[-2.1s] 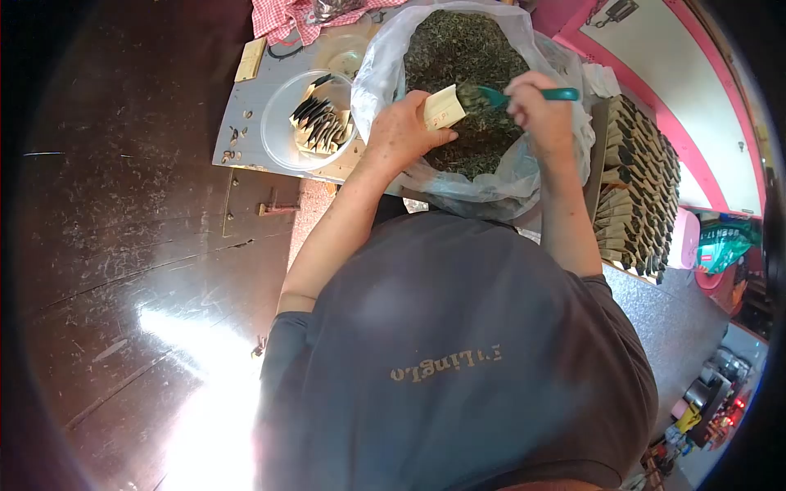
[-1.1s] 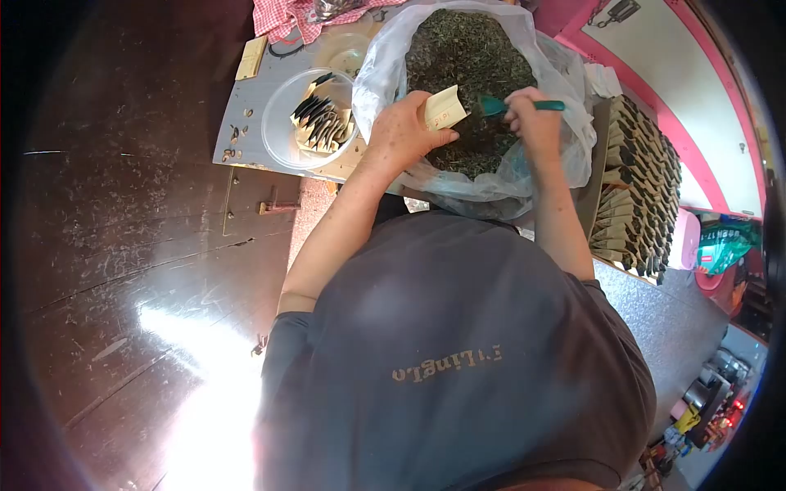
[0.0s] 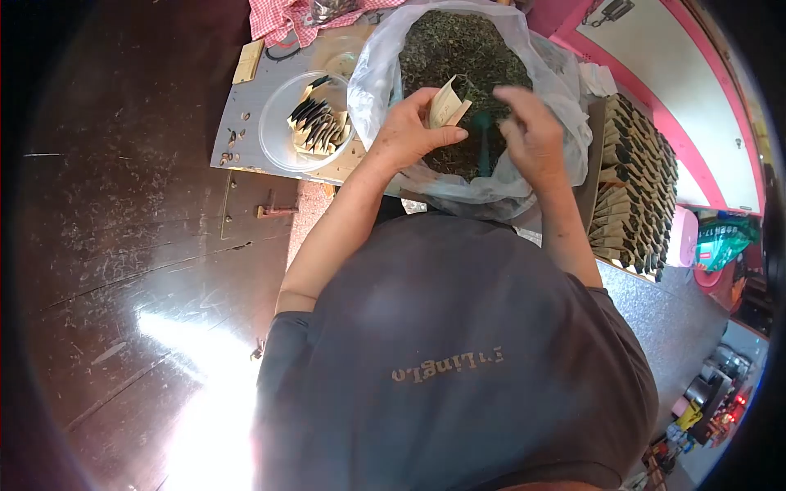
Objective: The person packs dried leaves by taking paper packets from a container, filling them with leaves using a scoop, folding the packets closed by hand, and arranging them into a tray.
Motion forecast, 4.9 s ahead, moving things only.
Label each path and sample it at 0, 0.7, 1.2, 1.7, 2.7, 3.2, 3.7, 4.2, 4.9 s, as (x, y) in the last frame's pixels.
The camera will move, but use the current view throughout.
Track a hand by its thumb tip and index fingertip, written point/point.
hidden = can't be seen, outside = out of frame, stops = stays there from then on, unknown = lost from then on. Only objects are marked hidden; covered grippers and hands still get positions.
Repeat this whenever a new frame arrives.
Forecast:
tan paper packet: (445, 108) (453, 120) (612, 171) (628, 192) (616, 184) (614, 185) hidden hidden hidden
left hand: (466, 135)/(454, 98) (460, 148)/(456, 107) (492, 160)/(496, 118) (487, 158)/(494, 128) (482, 161)/(489, 135) (482, 162)/(489, 136) (408, 123)/(406, 101) (310, 74)/(302, 75) (229, 33)/(238, 34)
right hand: (509, 128)/(494, 102) (489, 126)/(481, 114) (628, 181)/(635, 178) (636, 196)/(640, 199) (616, 189)/(622, 182) (615, 194)/(627, 182) (603, 166)/(612, 150) (586, 150)/(588, 133) (580, 148)/(583, 140)

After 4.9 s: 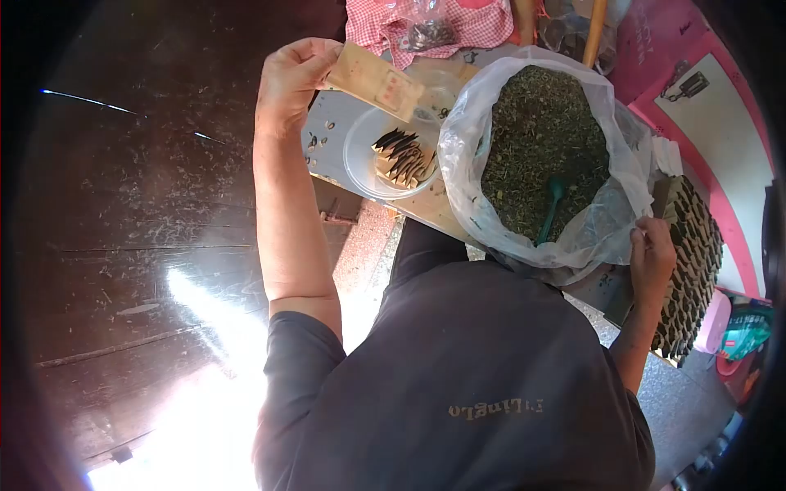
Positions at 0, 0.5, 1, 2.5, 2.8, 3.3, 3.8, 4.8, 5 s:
green plastic scoop: (551, 209) (551, 209) (551, 209) (551, 209) (551, 209) (551, 209) (572, 188) (586, 179) (561, 177)
tan paper packet: (375, 81) (473, 142) (515, 179) (541, 174) (540, 174) (525, 164) (509, 157) stops
left hand: (337, 49)/(346, 51) (458, 101)/(458, 104) (519, 156)/(521, 142) (528, 198)/(542, 158) (529, 194)/(544, 157) (516, 188)/(524, 148) (514, 184)/(512, 144) stops
right hand: (640, 233)/(644, 225) (583, 197)/(581, 182) (535, 192)/(528, 168) (550, 201)/(544, 179) (544, 213)/(542, 184) (575, 202)/(567, 181) (565, 197)/(561, 189) (589, 175)/(586, 172) (561, 173)/(555, 170)

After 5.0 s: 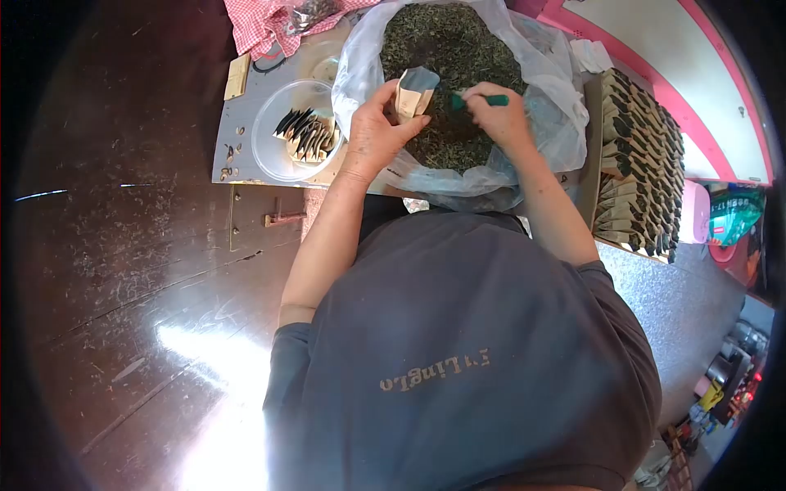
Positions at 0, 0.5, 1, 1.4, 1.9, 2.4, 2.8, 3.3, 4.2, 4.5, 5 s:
green plastic scoop: (474, 101) (525, 77) (459, 86) (474, 74) (492, 71) (453, 80) (490, 83) (493, 82) (495, 68) (467, 101) (494, 66)
right hand: (471, 96)/(465, 96) (525, 70)/(514, 68) (461, 89)/(457, 89) (480, 70)/(477, 64) (498, 62)/(489, 62) (456, 79)/(454, 80) (496, 77)/(495, 77) (496, 77)/(487, 75) (503, 65)/(498, 66) (460, 99)/(458, 101) (507, 59)/(497, 59)

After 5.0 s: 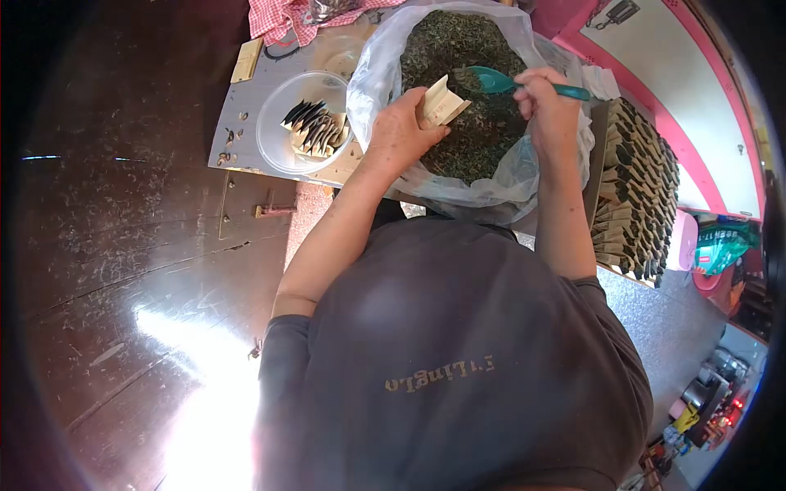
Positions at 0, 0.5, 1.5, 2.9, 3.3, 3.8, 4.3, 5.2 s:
green plastic scoop: (521, 86) (516, 110) hidden (482, 128) stops
tan paper packet: (441, 106) (443, 105) (476, 133) (612, 207) (612, 209) (611, 208) (611, 208) hidden
left hand: (445, 132)/(427, 92) (448, 132)/(429, 91) (472, 157)/(478, 109) (508, 185)/(516, 160) (506, 185)/(518, 160) (506, 185)/(518, 160) (505, 185)/(515, 159) (500, 173)/(506, 149)
right hand: (529, 79)/(519, 78) (517, 109)/(514, 105) (507, 142)/(504, 136) (615, 204)/(617, 200) (612, 211)/(622, 206) (620, 202)/(618, 197) (617, 216)/(626, 203) (588, 188)/(597, 173)

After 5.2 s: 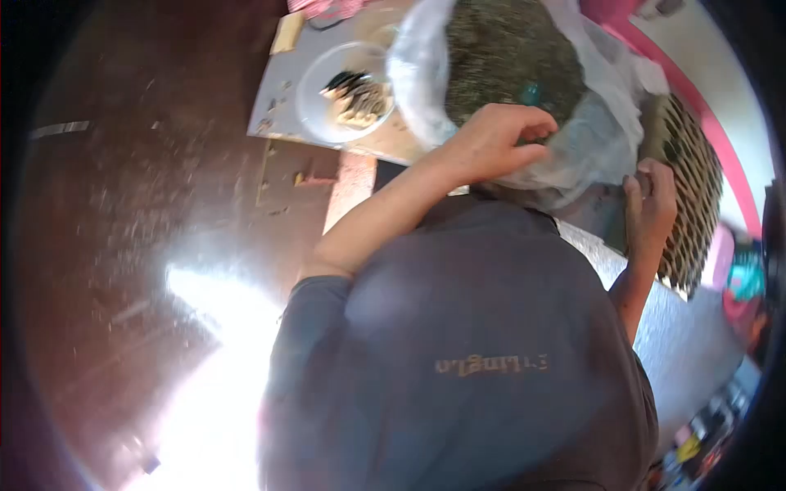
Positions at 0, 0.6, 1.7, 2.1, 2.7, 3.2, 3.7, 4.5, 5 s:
green plastic scoop: (528, 106) (528, 106) (528, 106) (528, 106) (528, 106) (528, 106) (528, 106) (551, 75) (539, 81)
tan paper packet: hidden (331, 91) (416, 40) (506, 67) (531, 93) (513, 99) (489, 88) (475, 85) (479, 83)
left hand: (543, 152)/(551, 128) (318, 78)/(314, 75) (366, 51)/(368, 53) (482, 81)/(476, 83) (513, 100)/(511, 77) (501, 124)/(508, 86) (486, 119)/(487, 78) (487, 119)/(481, 79) (489, 116)/(478, 80)
right hand: (633, 179)/(642, 165) (582, 156)/(582, 136) (519, 125)/(511, 107) (510, 109)/(499, 85) (512, 137)/(504, 101) (519, 138)/(511, 112) (557, 121)/(544, 95) (547, 80)/(549, 73) (541, 72)/(528, 72)

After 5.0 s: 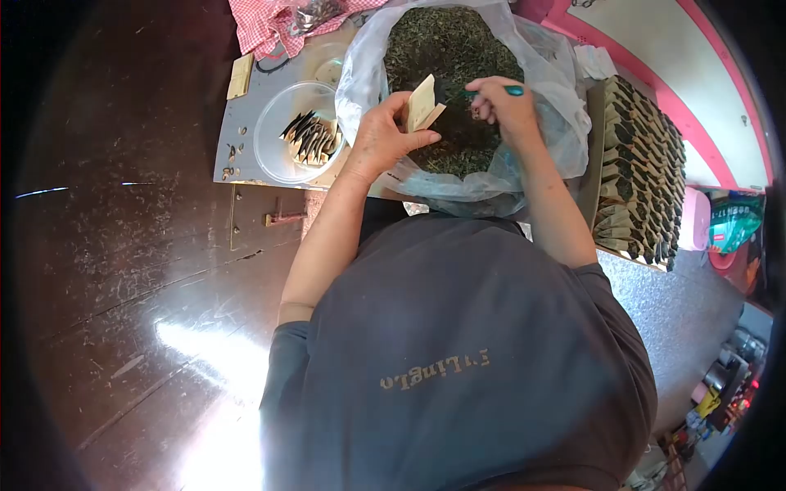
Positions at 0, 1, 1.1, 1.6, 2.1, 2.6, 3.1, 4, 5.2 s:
green plastic scoop: (481, 93) (475, 104) (477, 107) (486, 119) (528, 87) (474, 102) (483, 102) (491, 94) (522, 88)
tan paper packet: (422, 107) (440, 106) stops
right hand: (481, 85)/(469, 88) (472, 102)/(469, 103) (475, 104)/(473, 103) (480, 116)/(472, 124) (536, 76)/(523, 79) (474, 100)/(468, 104) (480, 98)/(474, 102) (492, 85)/(482, 90) (529, 80)/(516, 79)

